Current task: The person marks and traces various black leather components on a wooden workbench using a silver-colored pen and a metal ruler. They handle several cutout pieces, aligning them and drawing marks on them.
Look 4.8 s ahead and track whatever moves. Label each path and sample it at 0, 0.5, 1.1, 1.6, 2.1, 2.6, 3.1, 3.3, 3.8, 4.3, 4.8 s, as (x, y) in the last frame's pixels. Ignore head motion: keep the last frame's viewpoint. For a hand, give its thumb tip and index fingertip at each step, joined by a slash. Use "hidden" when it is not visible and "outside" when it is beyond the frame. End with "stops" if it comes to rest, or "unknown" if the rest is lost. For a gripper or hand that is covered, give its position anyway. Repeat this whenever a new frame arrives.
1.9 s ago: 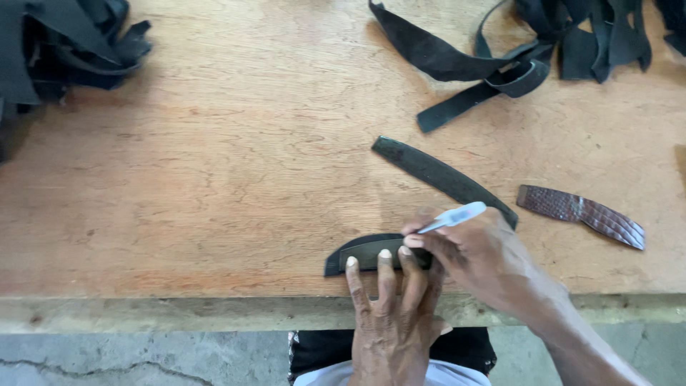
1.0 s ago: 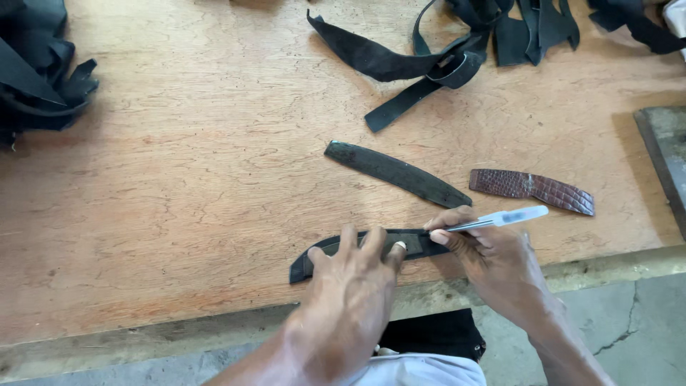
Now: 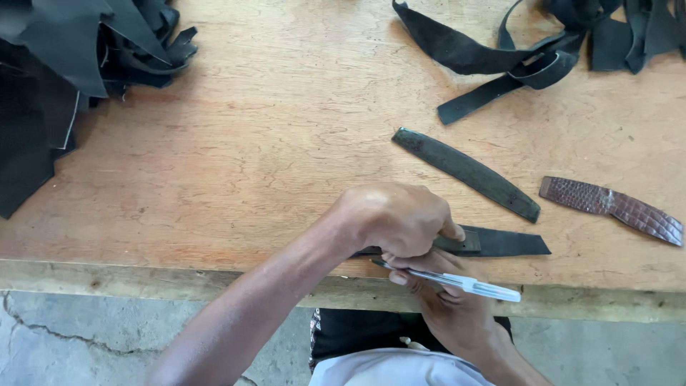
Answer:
silver pen with pale blue cap: (450, 280) (442, 290) (564, 274) (534, 281) (430, 287) (454, 218) (671, 216) (634, 224) (594, 213) (602, 219) (609, 213)
short dark template strip: (456, 242) (456, 242) (456, 242) (456, 242) (456, 242) (421, 214) (615, 206) (591, 211) (565, 201) (574, 207) (578, 203)
tapered black leather piece: (488, 243) (488, 243) (488, 243) (488, 243) (488, 243) (488, 243) (483, 228) (510, 248) (145, 14) stops
long black leather piece with hooked end: (456, 50) (456, 50) (456, 50) (456, 50) (456, 50) (456, 50) (456, 50) (456, 50) (456, 50) (471, 22) outside
left hand: (402, 241)/(455, 236) (398, 241)/(451, 235) (400, 238)/(461, 231) (406, 231)/(464, 234) (407, 237)/(458, 241) (318, 215)/(326, 190) (410, 252)/(405, 203) (406, 227)/(413, 208) (152, 64)/(127, 26) (463, 15)/(450, 25) outside
right hand: (396, 277)/(395, 262) (387, 273)/(387, 258) (514, 274)/(496, 256) (492, 273)/(477, 252) (395, 281)/(378, 265) (464, 229)/(463, 222) (652, 222)/(662, 224) (632, 225)/(641, 237) (599, 222)/(611, 217) (608, 224)/(617, 221) (607, 216)/(616, 217)

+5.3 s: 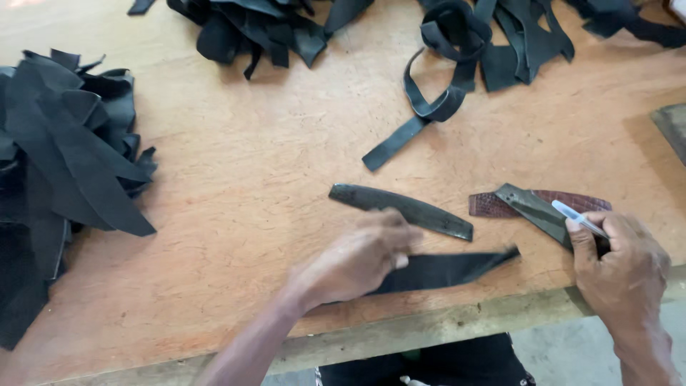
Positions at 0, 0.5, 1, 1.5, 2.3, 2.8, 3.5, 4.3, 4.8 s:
silver pen with pale blue cap: (579, 219) (626, 202) (576, 215) (509, 239) (442, 216) (485, 222) (431, 249) (484, 289) (490, 292)
short dark template strip: (541, 214) (574, 208) (528, 208) (482, 194) stops
long curved dark template strip: (402, 208) (402, 208) (402, 208) (402, 208) (402, 208) (399, 253) (376, 279) stops
long black leather piece with hooked end: (429, 271) (412, 266) (403, 278) (425, 278) (408, 280) (411, 281) (405, 303) stops
left hand: (405, 259)/(425, 240) (334, 358)/(355, 314) (313, 323)/(304, 282) (342, 317)/(334, 301) (320, 306)/(307, 295) (324, 331)/(308, 301) (327, 328)/(311, 302) (332, 336)/(319, 312) (331, 337)/(319, 312)
right hand: (577, 221)/(589, 229) (598, 217)/(606, 225) (546, 223)/(564, 216) (492, 282)/(506, 232) (444, 239)/(457, 203) (470, 248)/(472, 247) (420, 270)/(438, 264) (493, 298)/(463, 271) (503, 299)/(469, 275)

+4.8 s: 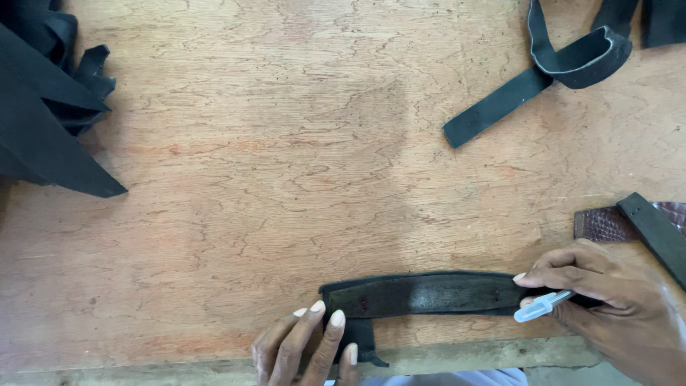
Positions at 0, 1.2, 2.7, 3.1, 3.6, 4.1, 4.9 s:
silver pen with pale blue cap: (547, 305) (552, 296) (538, 294) (544, 289) outside (358, 273) (351, 265)
long curved dark template strip: (424, 294) (434, 288) (425, 285) (423, 243) stops
left hand: (354, 345)/(343, 317) (346, 346)/(333, 317) (387, 347)/(366, 302) (469, 382)/(440, 299) (470, 374)/(446, 298) (472, 364)/(447, 287) (479, 361)/(452, 282)
right hand: (558, 314)/(524, 279) (542, 302)/(521, 270) (548, 308)/(522, 268) (543, 316)/(529, 277) (638, 270)/(598, 263) (333, 322)/(335, 294) (323, 299)/(319, 283)

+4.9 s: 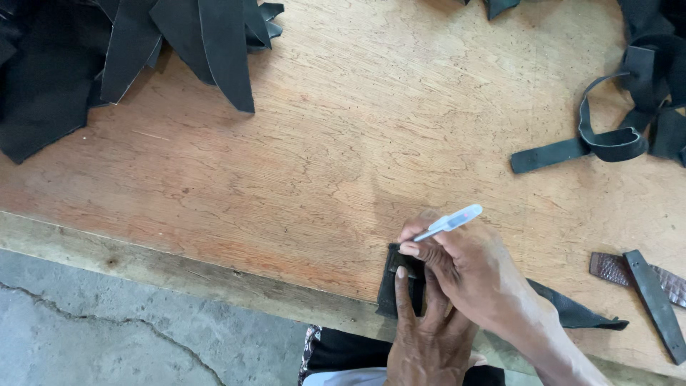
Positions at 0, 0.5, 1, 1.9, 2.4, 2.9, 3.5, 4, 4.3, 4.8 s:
silver pen with pale blue cap: (442, 225) (472, 238) (586, 276) (622, 292) (482, 242) (567, 216) (646, 310) (675, 339) (528, 334) (469, 299)
left hand: (485, 367)/(483, 285) (481, 354)/(487, 281) (475, 366)/(497, 285) (481, 367)/(509, 288) (476, 340)/(490, 279) (459, 335)/(489, 278) (504, 341)/(519, 290) (551, 304)/(514, 303) (573, 284)/(489, 275) (562, 283)/(482, 269)
right hand: (410, 248)/(405, 238) (435, 251)/(424, 241) (536, 283)/(533, 268) (574, 294)/(576, 287) (472, 267)/(464, 241) (510, 240)/(500, 236) (591, 308)/(591, 298) (599, 328)/(598, 313) (478, 324)/(482, 304) (421, 289)/(426, 274)

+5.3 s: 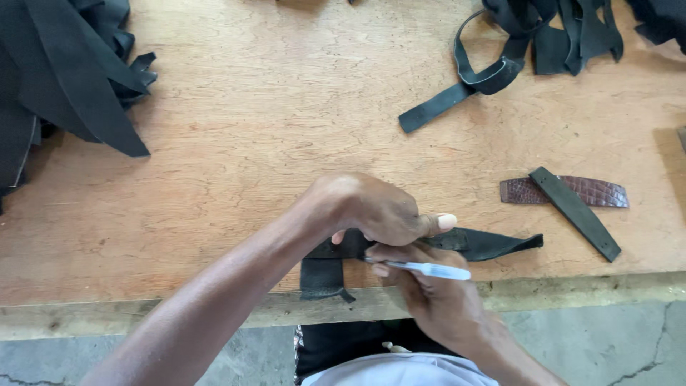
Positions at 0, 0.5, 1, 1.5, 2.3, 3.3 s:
silver pen with pale blue cap: (423, 268) (519, 258) (534, 247) (495, 263) (356, 271) (518, 170)
long black leather piece with hooked end: (456, 242) (456, 242) (456, 242) (456, 242) (456, 242) (416, 234)
left hand: (456, 219)/(396, 252) (452, 225)/(403, 227) (452, 224)/(401, 229) (452, 220)/(404, 228) (458, 222)/(431, 235) (340, 267)/(319, 223)
right hand: (389, 268)/(375, 253) (469, 263)/(461, 249) (495, 256)/(482, 245) (463, 266)/(449, 247) (325, 269)/(313, 259) (508, 194)/(520, 195)

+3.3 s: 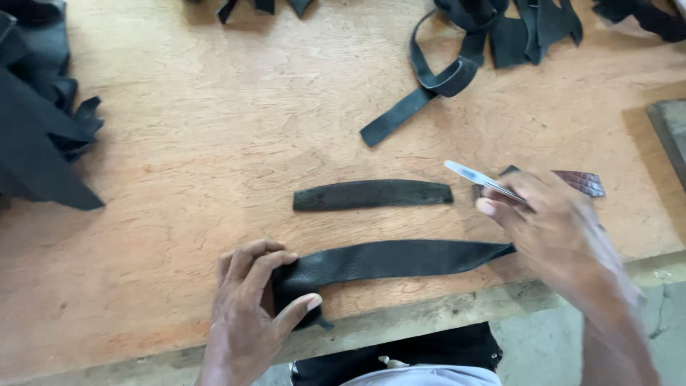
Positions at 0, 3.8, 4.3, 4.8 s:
long black leather piece with hooked end: (391, 258) (105, 97) stops
short black leather strip: hidden outside outside (293, 49)
left hand: (318, 303)/(290, 260) outside (371, 5)/outside (277, 107)/(297, 91)

